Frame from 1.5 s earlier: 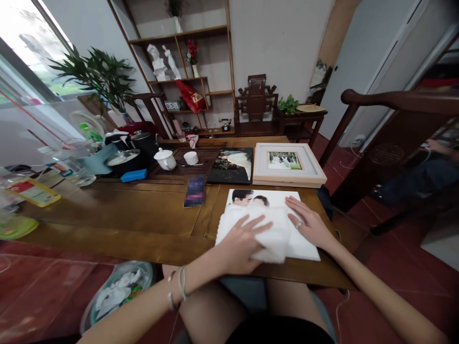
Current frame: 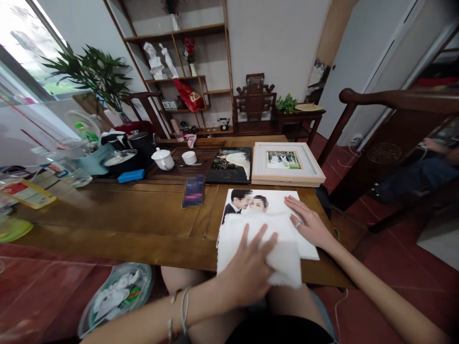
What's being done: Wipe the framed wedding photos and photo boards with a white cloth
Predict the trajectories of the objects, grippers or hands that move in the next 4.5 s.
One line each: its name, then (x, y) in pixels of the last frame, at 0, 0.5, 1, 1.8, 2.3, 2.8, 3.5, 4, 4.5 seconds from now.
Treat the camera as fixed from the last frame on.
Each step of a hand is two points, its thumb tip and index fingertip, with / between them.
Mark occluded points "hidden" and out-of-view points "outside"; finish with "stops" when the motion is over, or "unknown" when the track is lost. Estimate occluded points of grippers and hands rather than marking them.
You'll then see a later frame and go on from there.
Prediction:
white cloth: (258, 248) (257, 216) (266, 236) (261, 230) (258, 233) (247, 202) (247, 200) (259, 224) (280, 190)
left hand: (267, 277)/(274, 263) (276, 237)/(274, 227) (292, 256)/(284, 249) (273, 258)/(276, 246) (262, 257)/(273, 245) (251, 219)/(257, 215) (254, 217)/(259, 211) (262, 241)/(272, 233) (297, 182)/(295, 184)

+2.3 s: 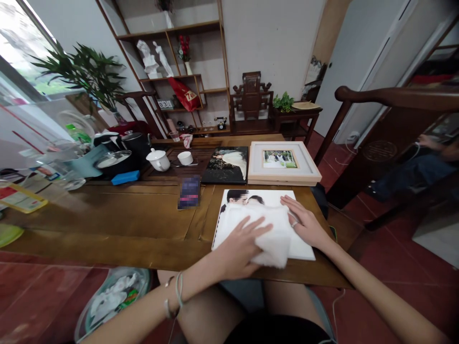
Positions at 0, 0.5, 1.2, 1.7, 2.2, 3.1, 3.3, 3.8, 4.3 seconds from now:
white cloth: (254, 234) (243, 202) (243, 200) (255, 226) (276, 190) (247, 225) (240, 206) (248, 236) (233, 203)
left hand: (259, 259)/(269, 246) (248, 220)/(254, 215) (251, 218)/(256, 211) (258, 243)/(268, 234) (294, 182)/(292, 184) (253, 249)/(259, 236) (252, 228)/(255, 215) (254, 258)/(265, 241) (243, 223)/(247, 210)

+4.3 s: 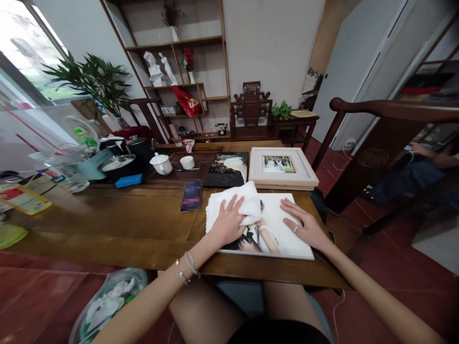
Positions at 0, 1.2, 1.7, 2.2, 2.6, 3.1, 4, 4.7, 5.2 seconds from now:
white cloth: (234, 206) (241, 226) (230, 207) (246, 229) (230, 199) (247, 230) (246, 223) (252, 255) (247, 215)
left hand: (243, 226)/(248, 213) (249, 248)/(250, 243) (239, 225)/(244, 215) (254, 253)/(260, 240) (240, 215)/(245, 206) (250, 253)/(262, 241) (246, 245)/(260, 232) (267, 294)/(265, 268) (269, 241)/(261, 229)

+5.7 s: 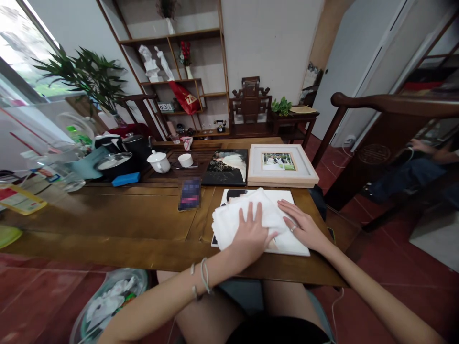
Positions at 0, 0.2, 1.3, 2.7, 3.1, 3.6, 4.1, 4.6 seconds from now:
white cloth: (250, 220) (258, 228) (252, 232) (251, 238) (229, 198) (235, 226) (225, 204) (231, 206)
left hand: (278, 240)/(267, 233) (283, 246)/(273, 237) (268, 255)/(275, 250) (272, 263)/(267, 254) (248, 210)/(250, 203) (248, 248)/(254, 242) (244, 220)/(247, 215) (247, 224)/(250, 219)

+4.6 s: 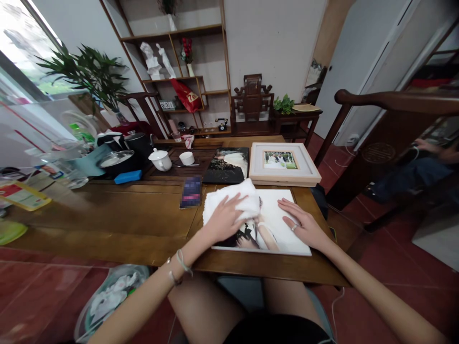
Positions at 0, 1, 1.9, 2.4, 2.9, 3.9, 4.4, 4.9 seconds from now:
white cloth: (232, 204) (241, 205) (253, 222) (243, 201) (250, 222) (241, 197) (257, 249) (246, 207)
left hand: (248, 222)/(251, 217) (248, 222)/(255, 218) (255, 243)/(267, 235) (246, 218)/(247, 212) (256, 246)/(261, 237) (248, 213)/(252, 208) (261, 272)/(265, 264) (255, 227)/(259, 222)

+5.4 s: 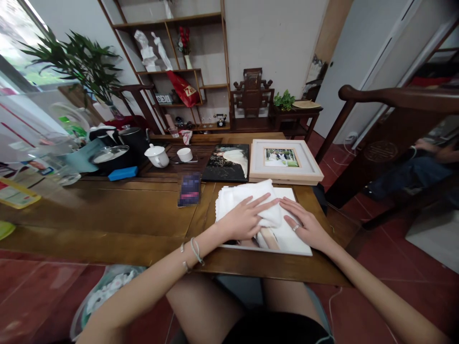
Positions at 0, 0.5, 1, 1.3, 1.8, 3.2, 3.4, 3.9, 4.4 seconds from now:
white cloth: (249, 205) (263, 247) (265, 237) (251, 216) (259, 228) (247, 237) (245, 221) (249, 241) (237, 197)
left hand: (260, 227)/(262, 224) (285, 274)/(285, 266) (286, 265)/(288, 256) (265, 236)/(265, 233) (263, 252)/(272, 249) (253, 263)/(255, 253) (251, 247)/(256, 238) (251, 262)/(259, 250) (246, 213)/(251, 207)

